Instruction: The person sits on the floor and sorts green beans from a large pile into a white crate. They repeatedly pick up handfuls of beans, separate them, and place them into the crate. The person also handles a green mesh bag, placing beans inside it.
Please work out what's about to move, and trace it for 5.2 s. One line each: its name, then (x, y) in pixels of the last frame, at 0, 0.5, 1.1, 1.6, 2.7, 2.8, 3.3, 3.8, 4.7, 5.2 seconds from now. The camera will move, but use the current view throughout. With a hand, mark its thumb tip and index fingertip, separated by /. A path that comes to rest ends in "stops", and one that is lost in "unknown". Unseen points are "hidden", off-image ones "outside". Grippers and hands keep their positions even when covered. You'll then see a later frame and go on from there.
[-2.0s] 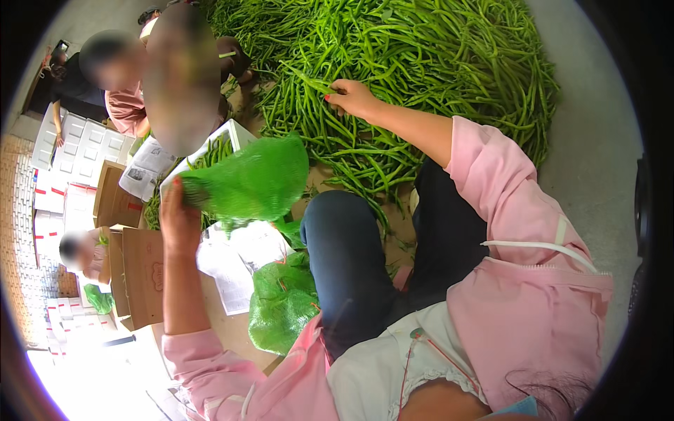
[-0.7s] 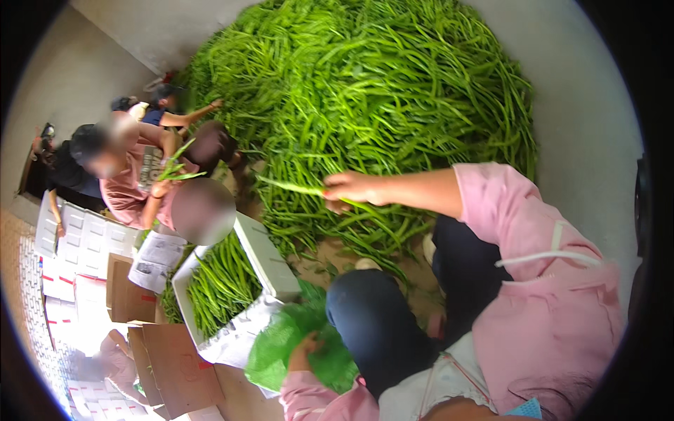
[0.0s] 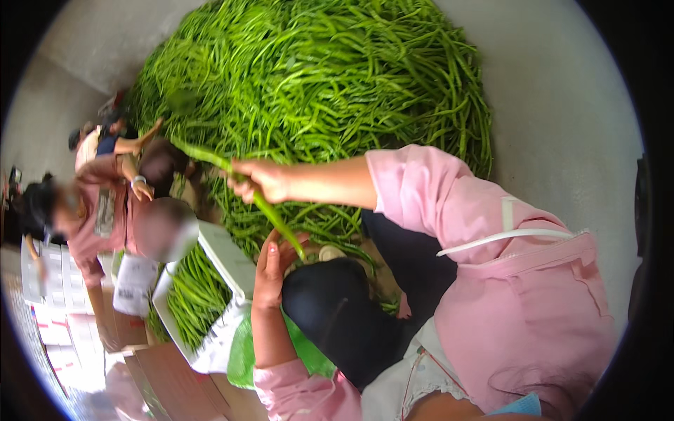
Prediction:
bunch of long green beans: (242, 181) (215, 217) (262, 226) (269, 230) (286, 237) (285, 238) (297, 236) (300, 233) (294, 241) (290, 241)
left hand: (270, 242)/(283, 226) (216, 215)/(225, 203) (273, 216)/(278, 211) (268, 221)/(271, 218) (288, 228)/(288, 225) (286, 228)/(286, 225) (293, 223)/(298, 222) (303, 226)/(302, 227) (294, 231)/(295, 233) (284, 232)/(289, 231)
right hand: (232, 161)/(225, 176) (290, 173)/(301, 174) (275, 137)/(266, 132) (286, 185)/(289, 189) (295, 179)/(293, 178) (303, 184)/(300, 184) (308, 174)/(316, 170) (312, 226)/(306, 228) (287, 200)/(282, 194) (281, 202)/(282, 200)

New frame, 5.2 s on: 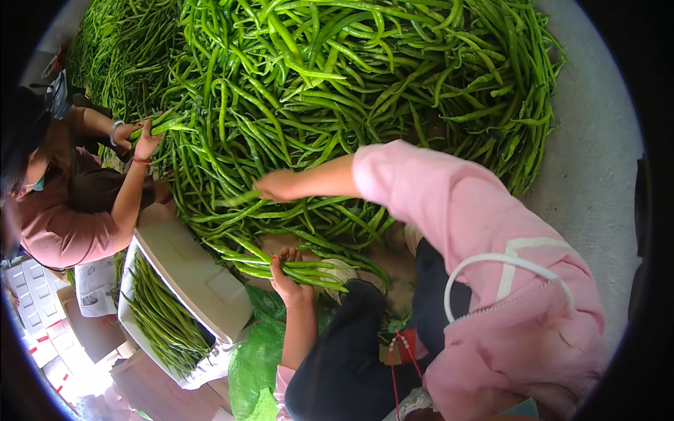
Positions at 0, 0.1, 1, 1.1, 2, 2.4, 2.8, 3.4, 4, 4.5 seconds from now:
bunch of long green beans: (284, 269) (289, 268) (289, 271) (294, 270) (304, 266) (285, 266) (299, 261) (283, 264) (145, 359) (156, 311)
long green bean: hidden hidden hidden hidden hidden (201, 122) (299, 195) hidden hidden hidden
left hand: (273, 256)/(281, 253) (279, 256)/(285, 251) (281, 256)/(283, 256) (289, 253)/(291, 254) (296, 257)/(297, 239) (287, 260)/(281, 245) (296, 251)/(292, 235) (299, 258)/(285, 243) (166, 367)/(146, 363) (167, 321)/(167, 319)
right hand: (261, 197)/(261, 192) (275, 203)/(274, 196) (260, 176)/(267, 168) (271, 140)/(268, 124) (267, 113)/(274, 98) (211, 133)/(198, 117) (265, 186)/(265, 191) (317, 221)/(311, 204) (404, 239)/(398, 228) (422, 228)/(417, 226)

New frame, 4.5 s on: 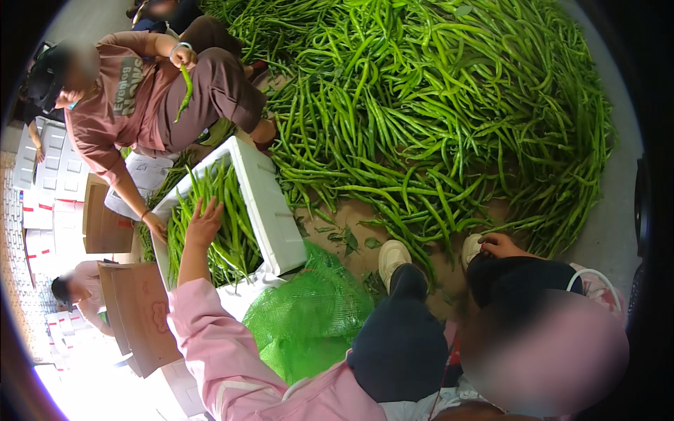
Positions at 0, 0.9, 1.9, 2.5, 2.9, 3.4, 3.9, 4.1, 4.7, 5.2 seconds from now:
green mesh bag: hidden hidden hidden hidden hidden (312, 348) (312, 348) (312, 348) (321, 364) (319, 363)
left hand: (215, 227)/(215, 225) (240, 227)/(221, 217) (205, 230)/(201, 226) (211, 258)/(223, 262) (197, 246)/(200, 243) (185, 280)/(188, 277) (188, 260)/(180, 260) (165, 241)/(159, 240) (308, 395)/(285, 396) (294, 379)/(276, 379)
right hand: (484, 243)/(480, 240) (486, 247)/(483, 247) (486, 246)/(482, 246) (480, 247)/(476, 246) (485, 246)/(482, 247) (488, 246)/(484, 245) (490, 247)/(486, 247) (490, 248)/(487, 248) (494, 210)/(491, 207) (422, 222)/(413, 212)

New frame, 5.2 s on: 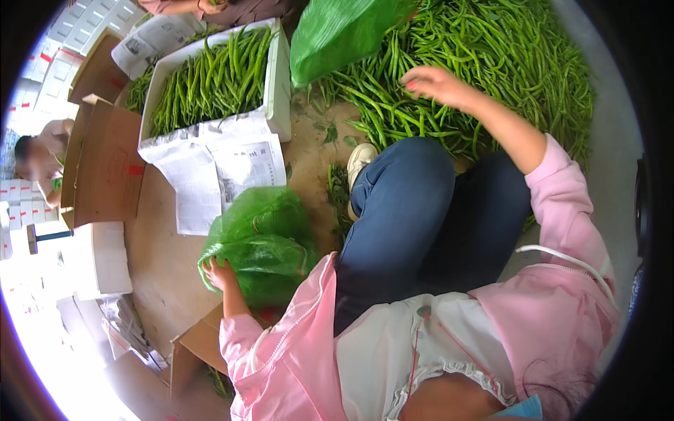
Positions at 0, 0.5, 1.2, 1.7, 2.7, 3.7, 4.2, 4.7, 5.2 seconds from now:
green mesh bag: (261, 247) (248, 240) (313, 159) (310, 143) (294, 137) (307, 169) (287, 164) (235, 175) (296, 203)
left hand: (230, 262)/(212, 257) (244, 228)/(250, 221) (284, 110)/(269, 99) (299, 122)/(301, 121) (220, 183)/(235, 172) (319, 160)/(281, 126) (239, 125)/(262, 119) (131, 202)/(158, 154) (259, 235)/(252, 233)
right hand: (410, 87)/(404, 86) (382, 135)/(376, 130) (320, 109)/(319, 101) (323, 86)/(323, 85) (371, 34)/(372, 25) (326, 110)/(318, 113) (339, 176)/(319, 155) (323, 152)/(317, 152) (344, 140)/(326, 139)

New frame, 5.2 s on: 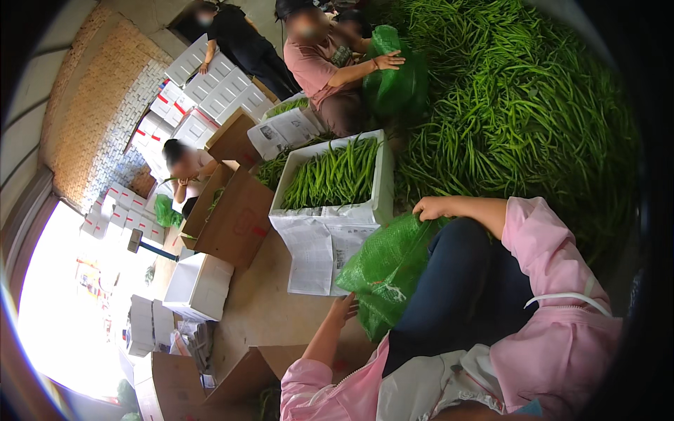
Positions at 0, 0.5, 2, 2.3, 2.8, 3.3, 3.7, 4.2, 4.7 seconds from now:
green mesh bag: (388, 268) (389, 262) (367, 255) (383, 252) (388, 248) (369, 243) (395, 239) (395, 240) (401, 249)
left hand: (354, 289)/(349, 288) (402, 256)/(401, 239) (340, 265)/(341, 262) (359, 277)/(357, 270) (394, 279)/(401, 260) (380, 251)/(380, 247) (376, 243)/(375, 235) (398, 244)/(396, 234) (390, 293)/(388, 286)
right hand: (425, 221)/(414, 220) (432, 226)/(424, 225) (413, 215)/(405, 208) (424, 203)/(419, 199) (417, 214)/(408, 209) (400, 208)/(391, 205) (429, 204)/(425, 194) (430, 242)/(419, 240) (450, 253)/(444, 246)

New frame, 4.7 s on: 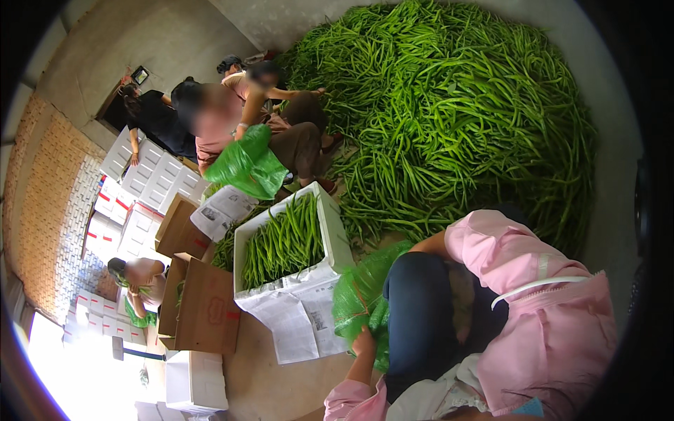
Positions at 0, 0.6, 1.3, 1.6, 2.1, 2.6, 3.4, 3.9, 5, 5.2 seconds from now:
green mesh bag: (363, 297) (353, 289) (368, 294) (358, 311) (361, 301) stops
left hand: (371, 337)/(366, 332) (362, 287)/(365, 285) (388, 326)/(386, 326) (374, 340)/(374, 339) (385, 366)/(386, 360) (392, 398)/(383, 380) (393, 395)/(377, 380) (401, 415)/(373, 392) (375, 368)/(371, 361) (375, 367)/(372, 359)
right hand: (414, 279)/(406, 274) (409, 293)/(402, 286) (360, 259)/(363, 245) (363, 287)/(363, 286) (394, 245)/(392, 245) (420, 241)/(421, 239) (424, 233)/(424, 232) (427, 232)/(426, 230) (433, 233)/(430, 230) (432, 233)/(430, 230)

